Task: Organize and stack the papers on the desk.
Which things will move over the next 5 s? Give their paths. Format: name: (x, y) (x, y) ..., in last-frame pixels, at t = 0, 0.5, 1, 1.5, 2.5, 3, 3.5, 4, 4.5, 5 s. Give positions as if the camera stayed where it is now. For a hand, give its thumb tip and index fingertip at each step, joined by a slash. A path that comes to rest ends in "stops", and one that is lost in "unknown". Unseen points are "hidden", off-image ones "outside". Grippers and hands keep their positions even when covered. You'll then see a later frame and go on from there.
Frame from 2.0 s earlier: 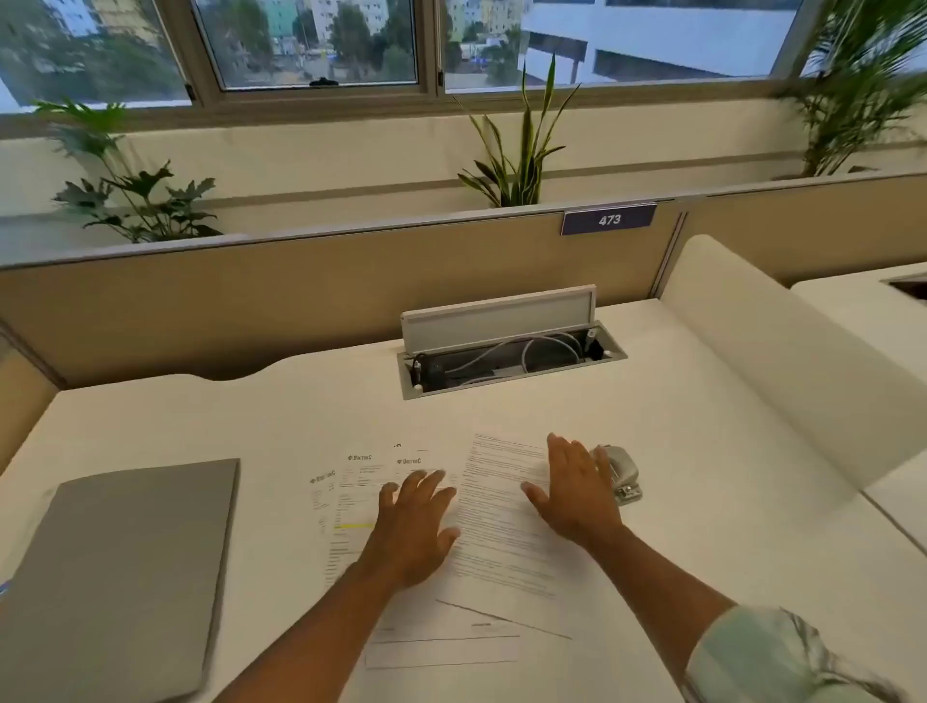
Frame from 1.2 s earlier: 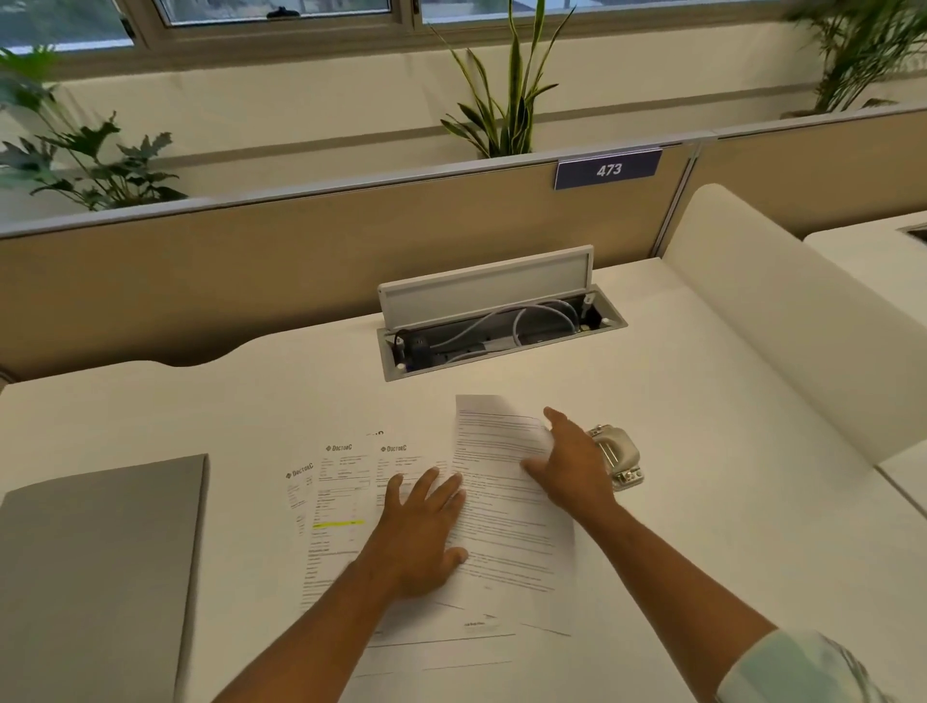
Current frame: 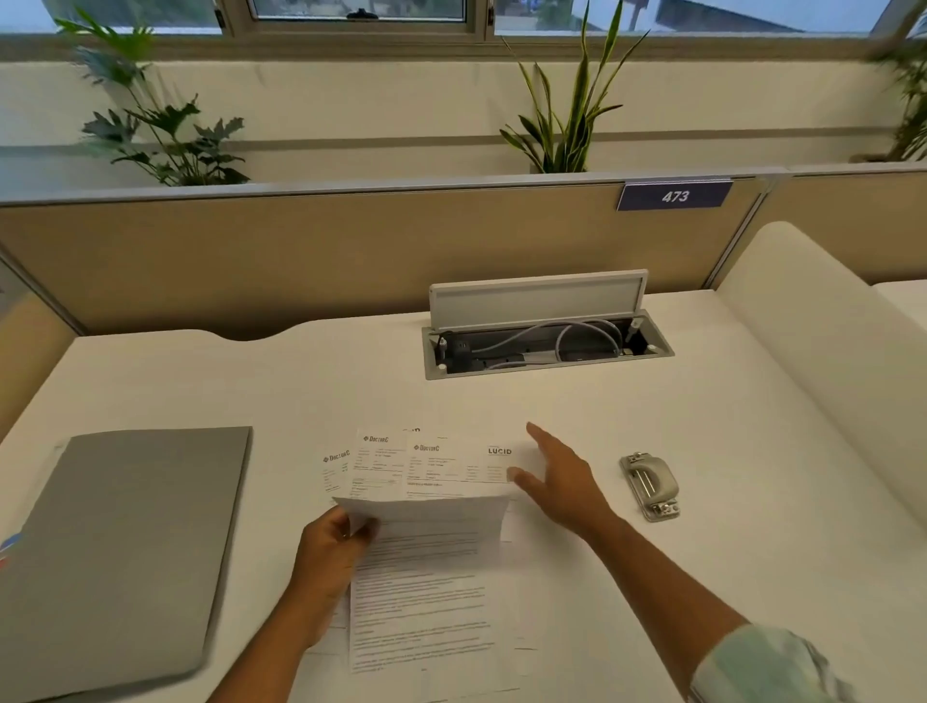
stack of printed white papers: (426, 587) (425, 579) (425, 575) (431, 563) (351, 579) (351, 579) (368, 548) (364, 549) (355, 570) (358, 558)
left hand: (378, 521)/(379, 501) (372, 520)/(375, 506) (373, 524)/(378, 510) (374, 519)/(379, 504) (287, 544)/(287, 523) (282, 544)/(286, 521) (276, 524)/(291, 505) (285, 522)/(277, 491) (269, 537)/(283, 520) (271, 528)/(283, 513)
right hand: (510, 469)/(528, 427) (494, 486)/(526, 429) (498, 485)/(516, 427) (490, 478)/(502, 438) (432, 470)/(465, 420) (436, 487)/(460, 429) (439, 463)/(435, 444) (402, 472)/(392, 471) (411, 461)/(422, 395) (415, 465)/(422, 400)

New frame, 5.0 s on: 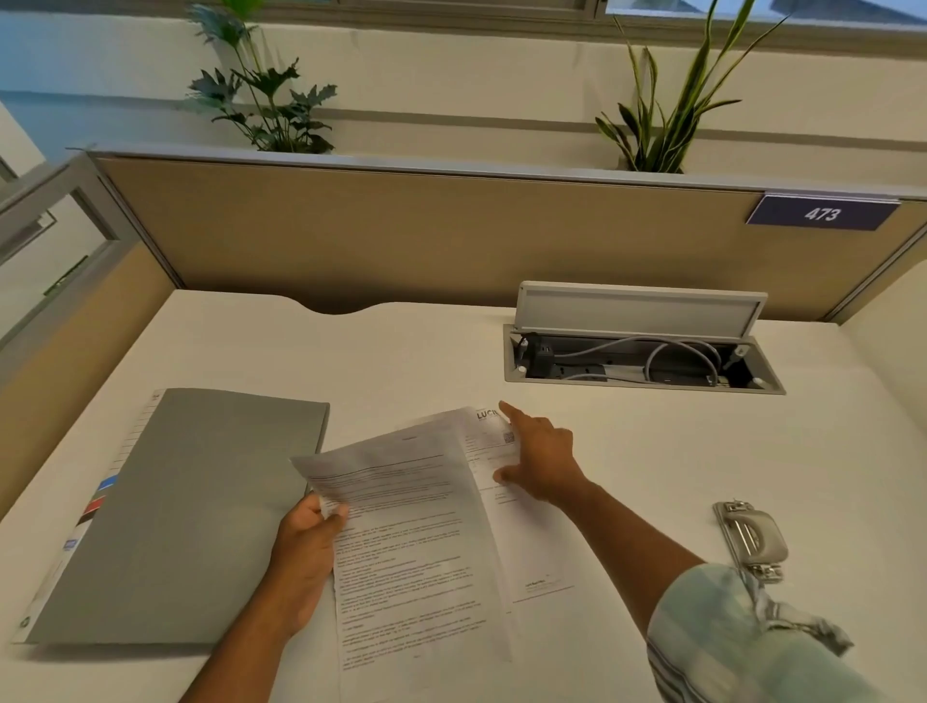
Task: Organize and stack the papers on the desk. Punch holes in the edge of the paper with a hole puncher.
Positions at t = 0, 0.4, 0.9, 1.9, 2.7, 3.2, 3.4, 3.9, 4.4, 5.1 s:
stack of printed white papers: (414, 551) (433, 537) (459, 532) (510, 494) (524, 573) (521, 515) (531, 510) (552, 555) (550, 565) (571, 568)
small grey metal hole punch: (752, 538) (752, 538) (752, 538) (752, 538) (752, 538) (752, 538) (752, 538) (752, 538) (748, 539) (731, 539)
left hand: (343, 513)/(355, 499) (348, 504)/(365, 491) (392, 475)/(402, 453) (444, 506)/(448, 480) (488, 496)/(496, 489) (458, 432)/(346, 365) (458, 473)/(454, 454) (487, 517)/(507, 506) (491, 532)/(508, 523) (508, 530)/(525, 516)
right hand: (490, 471)/(504, 403) (512, 455)/(502, 437) (510, 490)/(501, 475) (561, 516)/(556, 491) (507, 510)/(499, 469) (574, 463)/(570, 490) (614, 477)/(596, 510) (635, 526)/(624, 559) (771, 514)/(789, 536) (750, 528)/(737, 534)

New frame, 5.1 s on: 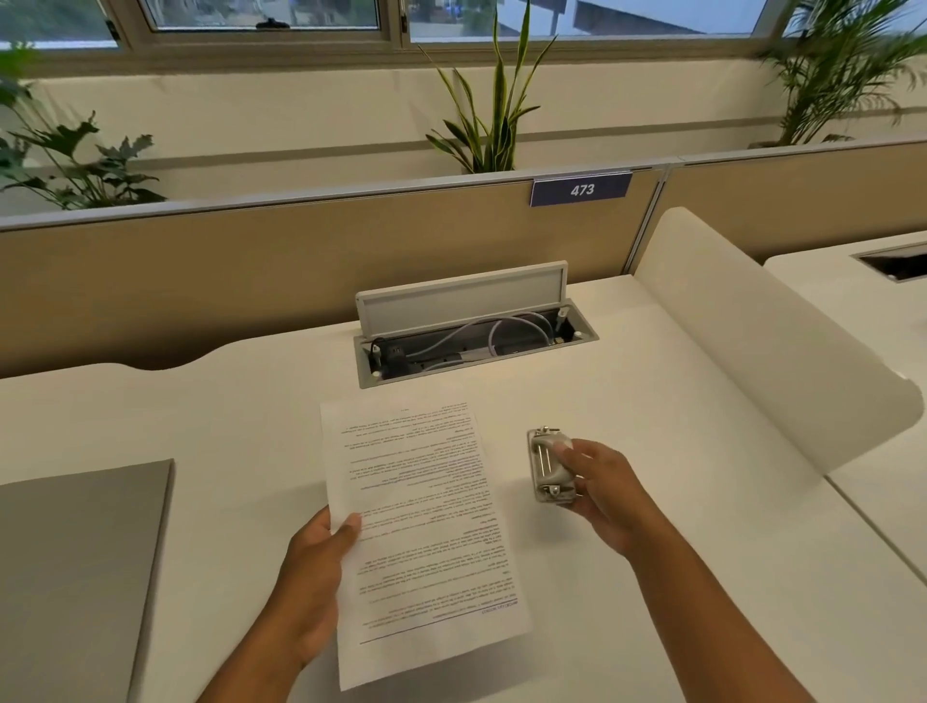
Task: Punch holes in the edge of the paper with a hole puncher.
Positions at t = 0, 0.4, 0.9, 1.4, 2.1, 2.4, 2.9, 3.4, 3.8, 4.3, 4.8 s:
stack of printed white papers: (420, 533) (415, 542) (407, 557) (408, 557) (412, 557) (411, 557) (413, 559) (413, 559) (416, 559) (406, 557) (373, 564)
small grey metal hole punch: (552, 465) (515, 490) (508, 501) (495, 513) (487, 520) (487, 521) (487, 527) (487, 528) (492, 526) (488, 524) (563, 468)
left hand: (355, 519)/(372, 502) (346, 526)/(364, 507) (340, 540)/(354, 521) (342, 541)/(358, 520) (342, 546)/(360, 524) (342, 545)/(360, 524) (344, 546)/(363, 527) (344, 546)/(360, 527) (347, 547)/(366, 528) (340, 548)/(358, 528) (329, 551)/(345, 532)
right hand: (550, 449)/(554, 459) (521, 466)/(504, 468) (505, 477)/(495, 474) (490, 487)/(486, 485) (484, 493)/(482, 491) (488, 493)/(483, 494) (488, 496)/(479, 497) (490, 498)/(482, 495) (494, 500)/(491, 495) (496, 489)/(483, 493) (565, 451)/(569, 449)

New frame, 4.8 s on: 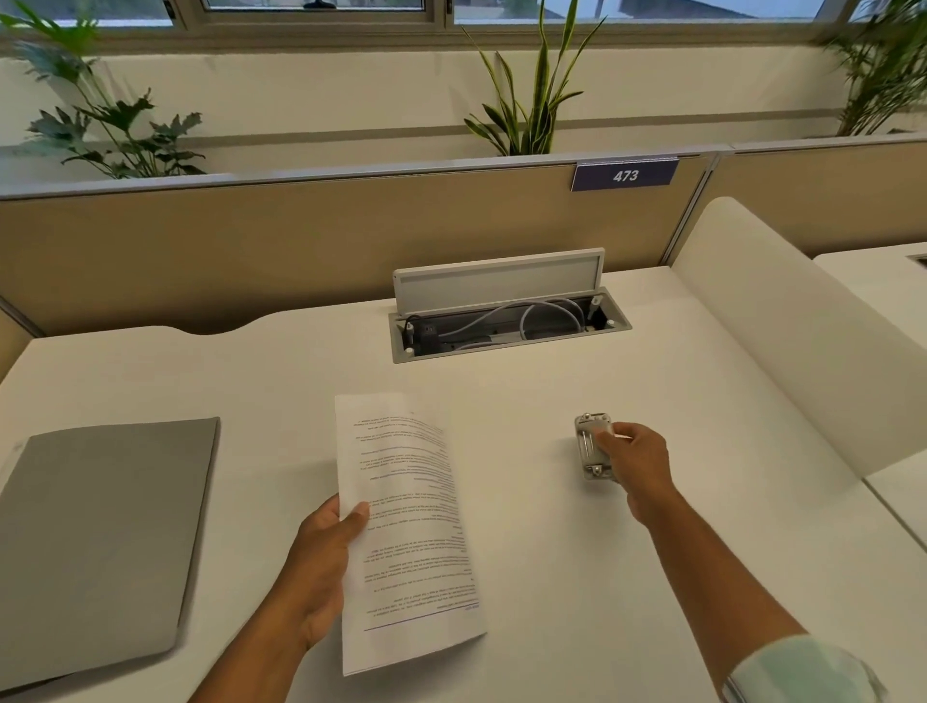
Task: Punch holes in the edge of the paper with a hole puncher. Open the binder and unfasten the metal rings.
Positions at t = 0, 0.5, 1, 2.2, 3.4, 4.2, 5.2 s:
stack of printed white papers: (404, 525) (401, 521) (402, 512) (385, 440) (463, 466) stops
left hand: (364, 509)/(379, 493) (358, 502)/(375, 486) (363, 491)/(383, 477) (283, 414)/(179, 335) (408, 474)/(405, 485) (416, 471)/(404, 478) (3, 529)/outside
right hand: (594, 434)/(598, 433) (606, 432)/(619, 449) (547, 385)/(568, 360) (432, 385)/(425, 390) (524, 451)/(520, 471) (515, 465)/(538, 448) (227, 526)/(241, 532)

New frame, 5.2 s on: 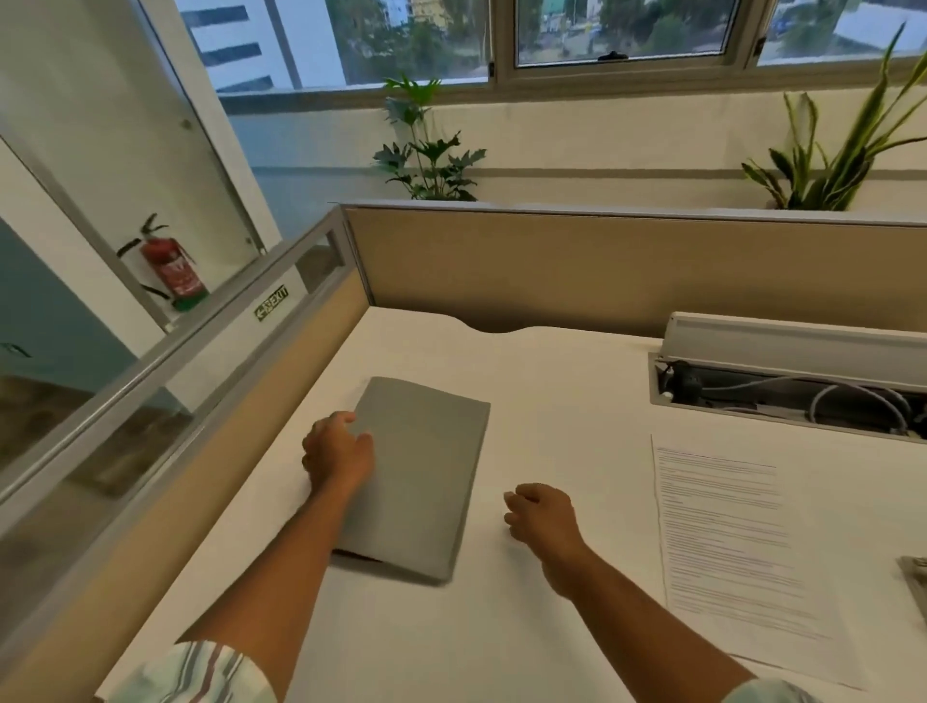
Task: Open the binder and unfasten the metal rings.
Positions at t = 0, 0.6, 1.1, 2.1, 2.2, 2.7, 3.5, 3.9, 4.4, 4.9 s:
grey ring binder: (407, 475) (392, 472) (500, 474) (571, 503) (570, 503) (559, 491) (482, 485) stops
left hand: (365, 437)/(354, 424) (335, 448)/(336, 467) (430, 452)/(435, 475) (586, 633)/(581, 522) (589, 616)/(580, 520) (550, 574)/(540, 506) (358, 519)/(299, 457) (434, 525)/(424, 485) (468, 512)/(468, 498) (475, 489)/(479, 483)
right hand: (509, 501)/(522, 511) (457, 504)/(470, 512) (574, 503)/(575, 509) (661, 533)/(664, 525) (671, 536)/(661, 527) (631, 543)/(614, 550) (597, 573)/(610, 571) (597, 570)/(606, 562) (543, 559)/(533, 527) (488, 489)/(490, 494)

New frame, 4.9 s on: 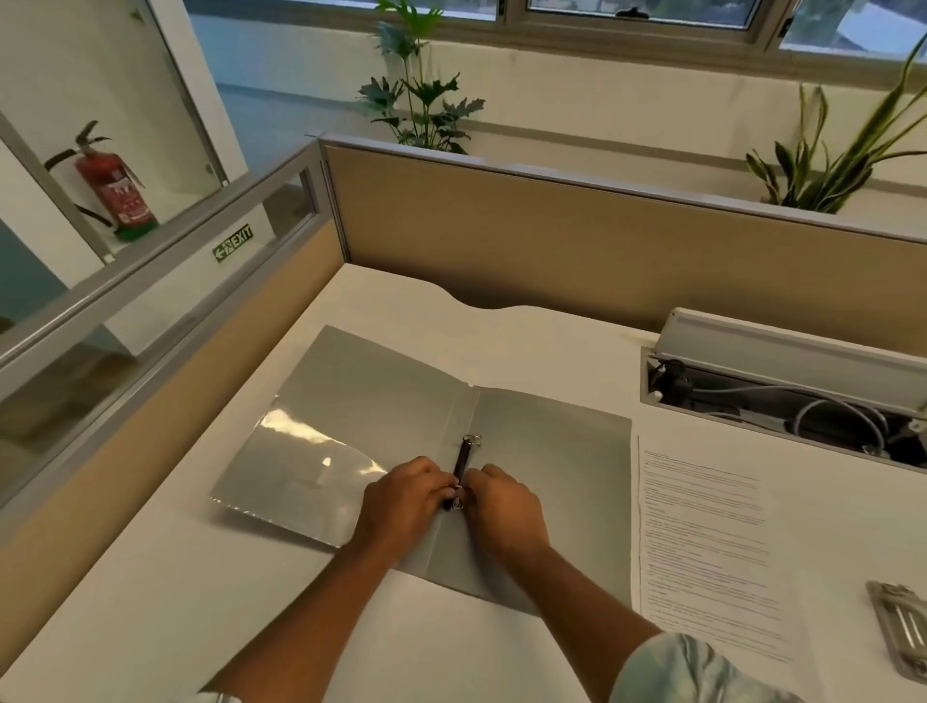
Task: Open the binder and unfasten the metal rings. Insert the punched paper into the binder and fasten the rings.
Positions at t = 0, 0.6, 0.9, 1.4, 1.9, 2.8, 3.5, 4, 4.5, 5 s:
stack of printed white papers: (713, 558) (713, 558) (713, 558) (713, 558) (713, 558) (708, 564) (718, 562) (734, 560) (764, 508) (625, 506)
left hand: (451, 484)/(456, 477) (441, 488)/(446, 490) (445, 487)/(448, 490) (453, 477)/(464, 452) (681, 570)/(678, 495) (678, 626)/(679, 527) (681, 625)/(681, 526) (699, 567)/(707, 505) (625, 473)/(636, 484) (544, 484)/(547, 499)
right hand: (466, 486)/(467, 490) (480, 503)/(475, 506) (472, 487)/(476, 496) (509, 480)/(523, 461) (782, 566)/(813, 558) (780, 620)/(811, 643) (794, 575)/(792, 593) (831, 597)/(820, 607) (886, 557)/(857, 558) (717, 534)/(699, 543)

